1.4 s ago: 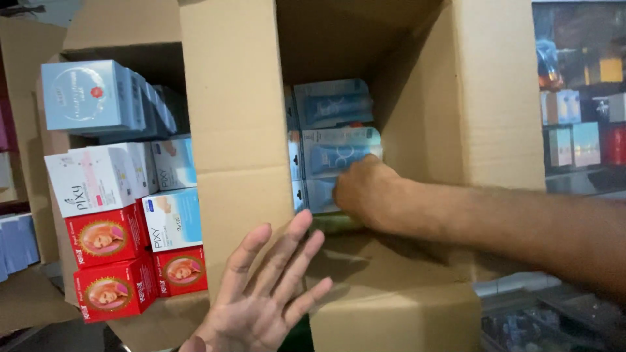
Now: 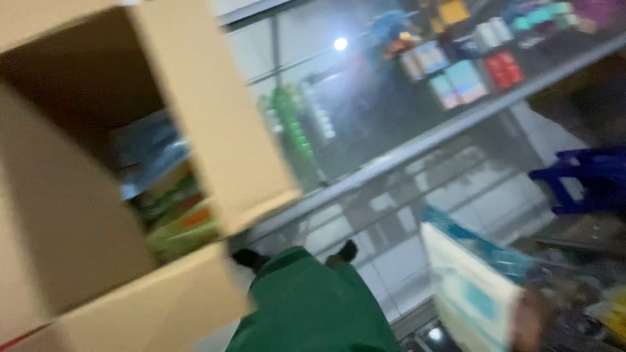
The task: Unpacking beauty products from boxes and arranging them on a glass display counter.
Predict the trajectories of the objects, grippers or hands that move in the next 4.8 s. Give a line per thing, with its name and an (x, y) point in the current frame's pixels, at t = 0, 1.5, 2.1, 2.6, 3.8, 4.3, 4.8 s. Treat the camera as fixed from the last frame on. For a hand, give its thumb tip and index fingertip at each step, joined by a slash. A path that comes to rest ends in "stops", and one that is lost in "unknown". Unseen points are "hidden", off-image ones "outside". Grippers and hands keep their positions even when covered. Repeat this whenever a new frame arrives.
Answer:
blue sunscreen blister pack: (474, 284) (393, 106) stops
blue sunscreen blister pack: (156, 164) (156, 164) (156, 164) (156, 164) (156, 164) (156, 164) (148, 154)
left hand: outside/(325, 330) (385, 112)/(381, 117) (388, 110)/(386, 116) (384, 118)/(382, 124) outside/(332, 311) outside outside
right hand: (502, 337)/(479, 302) (394, 125)/(403, 122) (397, 124)/(404, 119) (403, 146)/(399, 134) (358, 228)/(378, 236) (122, 204)/(79, 189) (146, 149)/(144, 140)

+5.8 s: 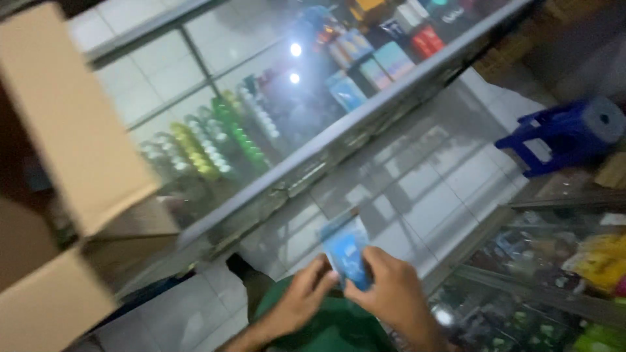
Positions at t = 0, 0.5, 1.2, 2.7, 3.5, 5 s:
blue sunscreen blister pack: (345, 92) (345, 92) (341, 76) (290, 35) (287, 25) (287, 25)
blue sunscreen blister pack: (347, 249) (341, 164) (324, 93) (274, 40) (272, 28) (272, 28)
left hand: (336, 273)/(340, 273) (326, 170)/(324, 172) (318, 101)/(317, 105) (290, 69)/(274, 51) (307, 81)/(283, 67) unknown
right hand: (351, 284)/(365, 272) (353, 168)/(363, 159) (346, 95)/(349, 81) (295, 64)/(288, 48) (311, 75)/(308, 55) (6, 185)/outside

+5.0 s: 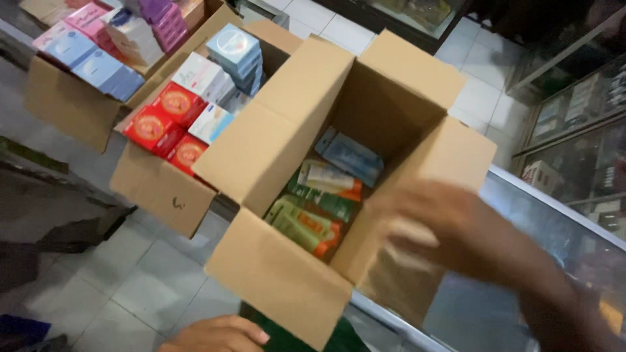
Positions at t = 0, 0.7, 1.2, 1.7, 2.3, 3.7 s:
blue sunscreen blister pack: (350, 155) (342, 126) (383, 94) outside outside (514, 230)
right hand: (390, 238)/(376, 219) (349, 135)/(357, 128) (370, 121)/(384, 113) outside outside (517, 245)/(526, 252)

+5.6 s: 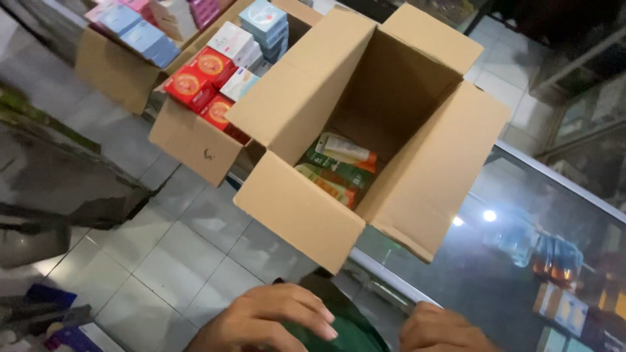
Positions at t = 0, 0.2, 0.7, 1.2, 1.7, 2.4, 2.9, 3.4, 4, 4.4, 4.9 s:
green and orange sunscreen pack: (327, 187) (327, 187) (327, 187) (288, 179) (300, 179) (388, 164) (469, 289) outside outside (444, 348) (506, 304)
left hand: outside (242, 289)/(263, 301) (164, 121)/(192, 145) (173, 82)/(163, 17) (172, 78)/outside (287, 147)/(278, 66) outside/(459, 288) outside outside (422, 349)/(416, 349) (502, 303)/(493, 306)
right hand: outside (396, 319)/(384, 318) (329, 180)/(315, 151) (294, 169)/(299, 175) (298, 170)/(294, 167) (426, 148)/(430, 146) (551, 311)/(561, 307) outside outside outside (522, 324)/(526, 315)

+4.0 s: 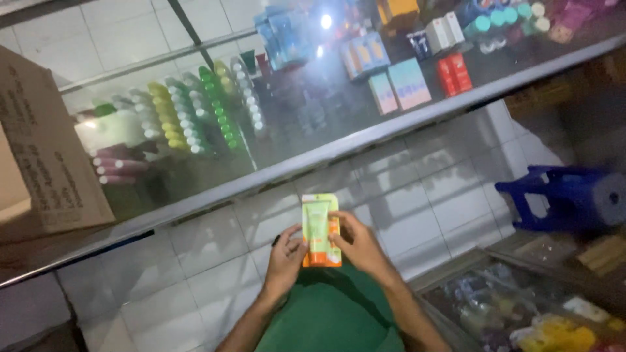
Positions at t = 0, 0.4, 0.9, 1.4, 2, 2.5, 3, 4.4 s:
green and orange sunscreen pack: (320, 230) (327, 171) (329, 92) (328, 90) (330, 86) (331, 84) (327, 85) (319, 88)
left hand: (307, 241)/(303, 225) (318, 189)/(318, 193) (320, 98)/(322, 106) (321, 93)/(319, 103) (322, 88)/(317, 102) (323, 88)/(316, 101) (319, 93)/(315, 105) outside
right hand: (332, 235)/(328, 215) (346, 168)/(336, 156) (339, 96)/(337, 87) (332, 111)/(332, 87) (333, 113)/(334, 89) (331, 111)/(334, 89) (331, 111)/(331, 88) outside/(9, 319)

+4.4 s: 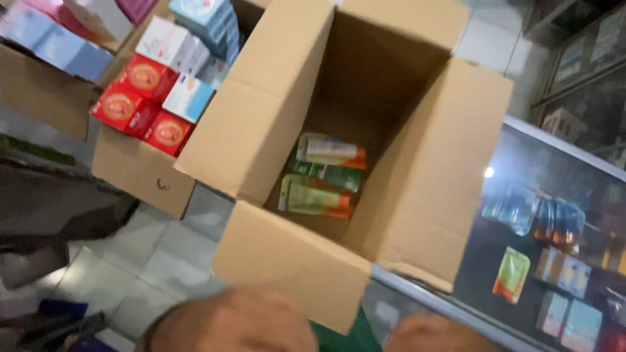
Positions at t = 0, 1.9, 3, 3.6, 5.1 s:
green and orange sunscreen pack: (512, 275) (512, 275) (512, 275) (527, 271) (535, 279)
green and orange sunscreen pack: (326, 173) outside (484, 265) (508, 260) (510, 266)
left hand: outside (378, 349)/(374, 307) (480, 285)/(477, 259) (508, 277)/(499, 256) outside/(473, 330)
right hand: outside outside (526, 308)/(531, 298) (523, 290)/(528, 279) (480, 347)/(491, 336)

